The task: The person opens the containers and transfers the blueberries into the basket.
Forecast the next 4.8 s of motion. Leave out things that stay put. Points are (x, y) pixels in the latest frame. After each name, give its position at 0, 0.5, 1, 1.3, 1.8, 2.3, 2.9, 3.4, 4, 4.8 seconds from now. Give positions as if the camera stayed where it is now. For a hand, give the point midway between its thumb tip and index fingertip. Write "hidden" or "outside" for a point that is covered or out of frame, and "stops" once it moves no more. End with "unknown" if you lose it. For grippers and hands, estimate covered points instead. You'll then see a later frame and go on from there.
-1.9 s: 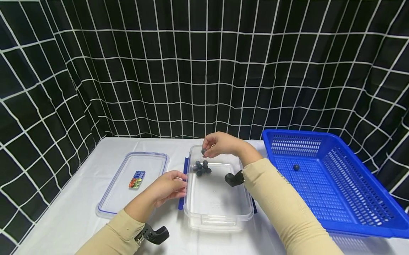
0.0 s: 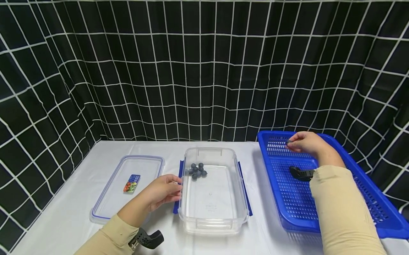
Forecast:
blueberry: (288, 143) (294, 147) (280, 158) stops
right hand: (289, 142) (296, 145) (295, 143) (292, 134) (264, 126) (235, 131) (211, 145) (206, 156) (208, 167) (209, 173)

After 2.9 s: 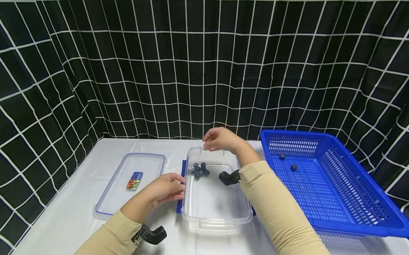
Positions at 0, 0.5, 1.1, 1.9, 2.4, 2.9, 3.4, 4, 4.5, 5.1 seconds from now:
blueberry: hidden hidden hidden (193, 172) (193, 171) (193, 171) (192, 171) (192, 165) (204, 147) (249, 126)
right hand: (213, 143) (208, 155) (210, 165) (211, 171) (206, 171) (205, 172) (203, 169) (203, 161) (214, 145) (254, 126)

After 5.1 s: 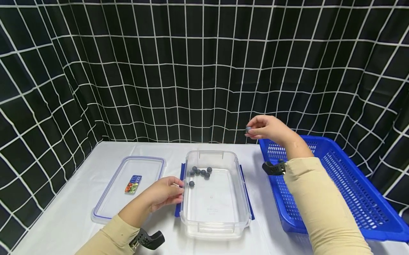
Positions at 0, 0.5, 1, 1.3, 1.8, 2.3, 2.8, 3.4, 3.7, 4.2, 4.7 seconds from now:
blueberry: (248, 129) (293, 137) (298, 148) (301, 150) (299, 153) (287, 162) stops
right hand: (253, 130) (293, 136) (299, 146) (301, 148) (304, 148) (302, 142) (279, 129) (231, 139) (214, 147) (204, 162) (205, 173)

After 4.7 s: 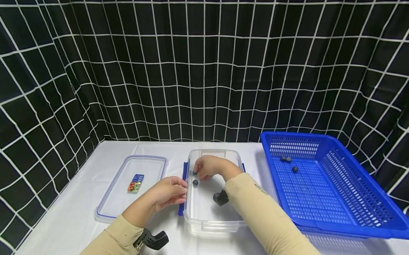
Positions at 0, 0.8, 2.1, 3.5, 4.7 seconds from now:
blueberry: (196, 183) (194, 179) (199, 155) (280, 139) (289, 159)
right hand: (207, 172) (206, 176) (208, 155) (281, 139) (302, 147)

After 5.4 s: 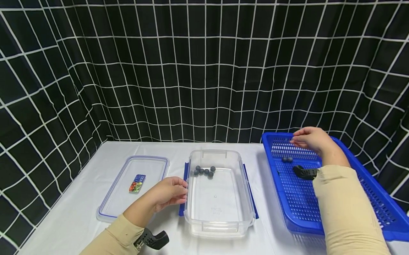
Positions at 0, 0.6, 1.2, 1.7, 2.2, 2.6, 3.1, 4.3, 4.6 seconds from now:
blueberry: (196, 173) (196, 173) (196, 173) (196, 173) (196, 173) (196, 172) (196, 172) (198, 153) (207, 144)
right hand: (294, 135) (257, 127) (218, 142) (208, 160) (208, 167) (207, 169) (206, 170) (208, 152) (216, 144)

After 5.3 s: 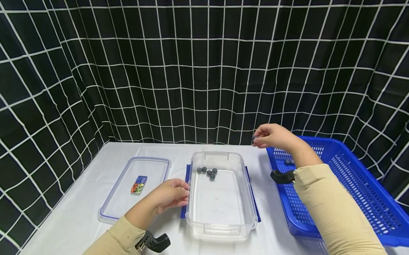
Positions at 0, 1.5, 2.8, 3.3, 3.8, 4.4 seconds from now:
blueberry: (254, 138) (312, 152) (297, 166) stops
right hand: (258, 139) (309, 151) (314, 148) (288, 135) (251, 137) (223, 147)

